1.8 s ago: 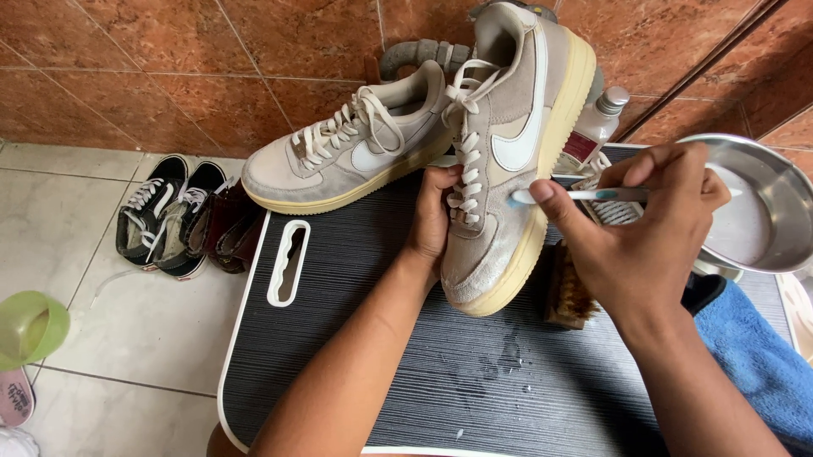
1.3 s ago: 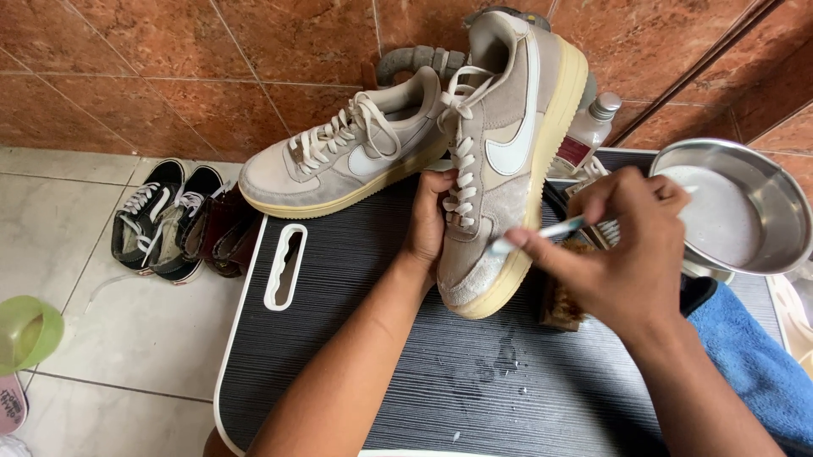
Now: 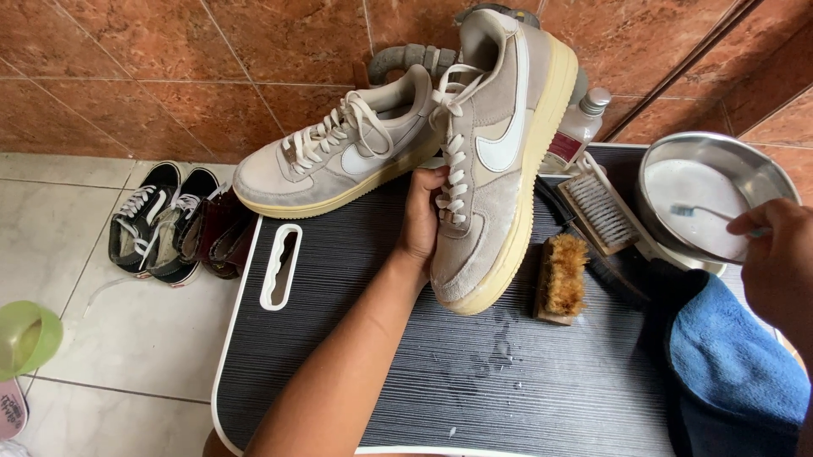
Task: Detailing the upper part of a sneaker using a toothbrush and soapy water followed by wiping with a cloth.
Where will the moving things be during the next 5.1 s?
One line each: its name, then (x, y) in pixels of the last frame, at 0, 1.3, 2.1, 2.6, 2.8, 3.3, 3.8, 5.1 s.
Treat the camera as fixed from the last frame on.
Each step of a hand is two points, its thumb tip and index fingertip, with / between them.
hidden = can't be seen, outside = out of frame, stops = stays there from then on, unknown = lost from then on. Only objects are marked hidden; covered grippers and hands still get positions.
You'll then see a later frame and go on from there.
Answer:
white and teal toothbrush: (750, 225) (601, 227) (592, 181) (598, 189) (595, 180) (602, 179) (587, 206) (598, 212)
left hand: (441, 171)/(448, 177) (444, 169)/(450, 182) (450, 171)/(471, 173) (449, 171)/(474, 175) (450, 168)/(475, 172) (453, 170)/(481, 170) (450, 171)/(470, 166) (447, 170)/(460, 174)
right hand: (764, 240)/(733, 230) (601, 245)/(591, 214) (499, 203)/(576, 179) (520, 202)/(576, 191) (522, 188)/(587, 175) (513, 185)/(588, 180) (517, 220)/(577, 211) (510, 240)/(583, 220)

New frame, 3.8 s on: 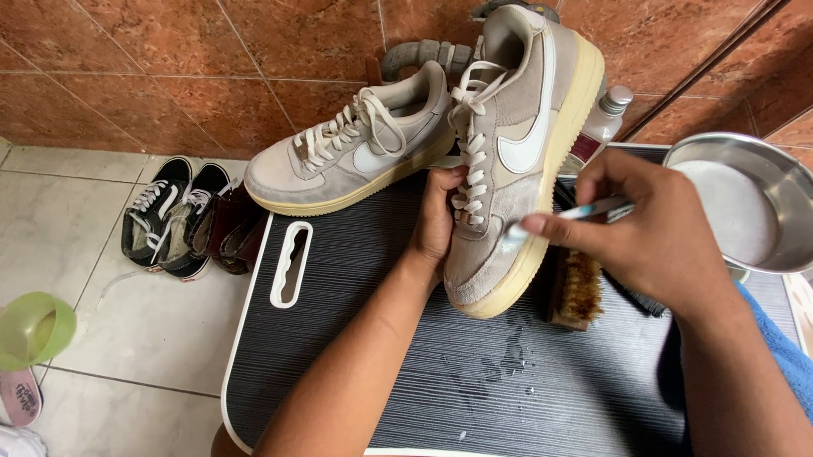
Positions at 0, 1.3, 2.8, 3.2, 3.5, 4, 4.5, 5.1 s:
white and teal toothbrush: (605, 207) (616, 213) (612, 202) (597, 213) (597, 223) (596, 234) (637, 209) (626, 184)
left hand: (461, 168)/(482, 164) (458, 168)/(471, 172) (461, 166)/(482, 170) (459, 168)/(475, 165) (459, 167)/(479, 160) (458, 167)/(472, 178) stops
right hand: (531, 220)/(594, 212) (523, 241)/(600, 221) (534, 210)/(594, 204) (527, 232)/(588, 219) (521, 258)/(578, 231) (507, 278)/(575, 243) (535, 226)/(623, 208) (517, 201)/(607, 182)

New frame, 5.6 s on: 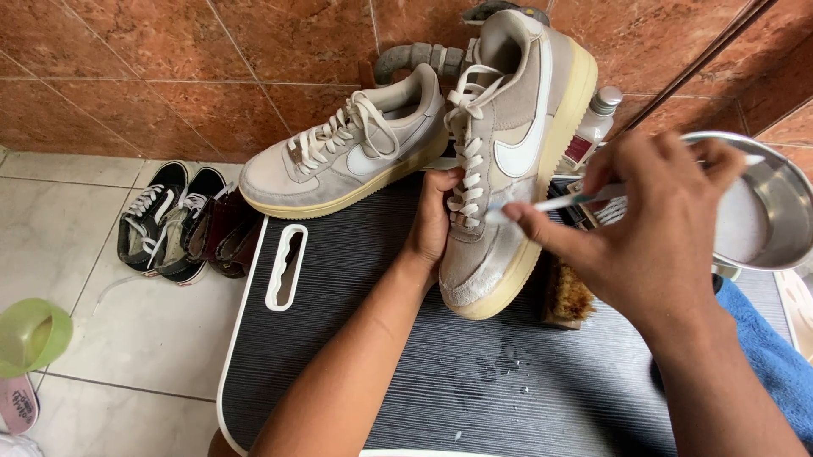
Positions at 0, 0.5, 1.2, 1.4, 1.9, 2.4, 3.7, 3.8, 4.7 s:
white and teal toothbrush: (622, 189) (609, 195) (581, 225) (587, 220) (604, 216) (572, 254) (637, 199) (623, 205) (610, 194)
left hand: (450, 170)/(473, 179) (455, 166)/(496, 168) (451, 167)/(472, 174) (451, 169)/(467, 180) (452, 168)/(466, 182) (452, 167)/(468, 173) (453, 169)/(469, 176) (452, 169)/(461, 178) (455, 169)/(492, 166)
right hand: (507, 218)/(596, 196) (535, 191)/(596, 195) (511, 245)/(576, 238) (515, 234)/(578, 230) (529, 217)/(593, 226) (499, 278)/(565, 272) (560, 188)/(629, 206) (540, 202)/(607, 216) (512, 202)/(585, 211)

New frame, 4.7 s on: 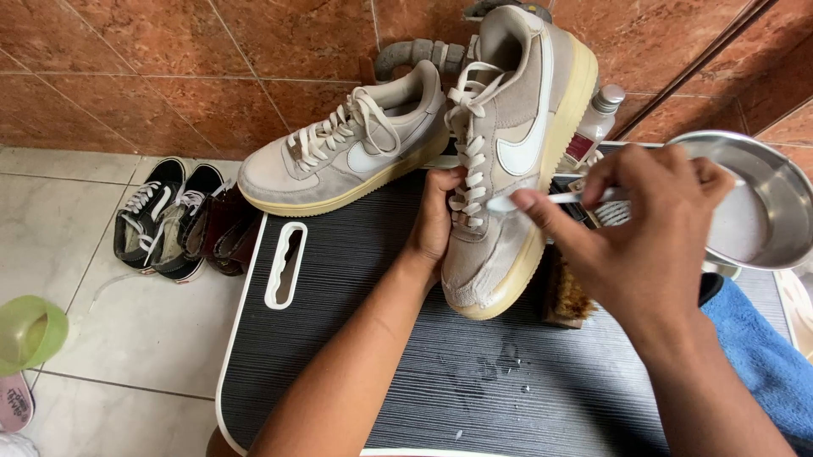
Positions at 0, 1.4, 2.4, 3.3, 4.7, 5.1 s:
white and teal toothbrush: (615, 194) (624, 188) (603, 196) (621, 182) (645, 217) (622, 248)
left hand: (458, 168)/(495, 165) (455, 167)/(474, 167) (442, 174)/(446, 190) (470, 174)/(493, 149) (478, 183)/(484, 144) (474, 183)/(481, 143)
right hand: (515, 201)/(589, 210) (561, 167)/(614, 190) (548, 182)/(598, 191) (554, 181)/(610, 176) (525, 260)/(606, 237) (502, 305)/(556, 266)

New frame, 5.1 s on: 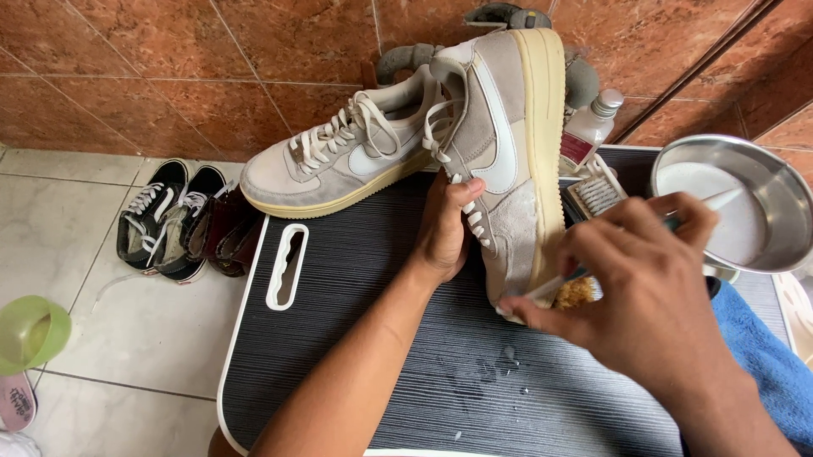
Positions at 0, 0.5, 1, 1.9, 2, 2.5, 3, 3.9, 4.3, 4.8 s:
white and teal toothbrush: (620, 251) (653, 244) (657, 197) (650, 190) (622, 209) (670, 185) (651, 236) (670, 230) (639, 202) (654, 187)
left hand: (475, 186)/(481, 146) (483, 186)/(482, 141) (486, 188)/(492, 147) (487, 191)/(489, 146) (486, 191)/(490, 146) (483, 194)/(490, 155) (481, 191)/(486, 147) (488, 189)/(487, 149) (486, 188)/(485, 144) (494, 189)/(474, 136)
right hand: (501, 306)/(555, 268) (534, 290)/(618, 265) (539, 219)/(642, 196) (525, 207)/(625, 186) (501, 247)/(584, 227) (559, 198)/(665, 183) (524, 294)/(595, 262) (531, 279)/(616, 223) (517, 250)/(605, 200) (541, 201)/(643, 178)

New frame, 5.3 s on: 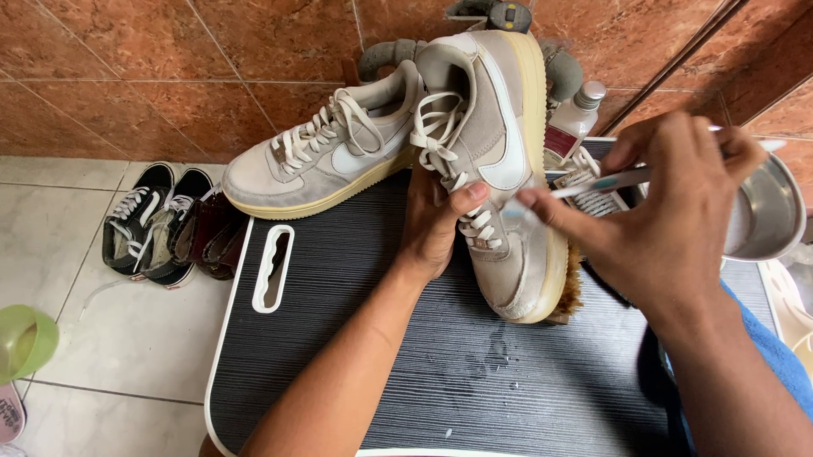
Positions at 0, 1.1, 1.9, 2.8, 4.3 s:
white and teal toothbrush: (642, 176) (626, 186) (641, 191) (725, 217) (720, 301)
left hand: (480, 188)/(452, 127) (481, 189)/(452, 126) (484, 190)/(458, 130) (473, 186)/(455, 135) (474, 187)/(460, 142)
right hand: (523, 196)/(623, 166) (524, 215)/(609, 177) (527, 202)/(623, 185) (733, 216)/(708, 201) (699, 276)/(724, 262)

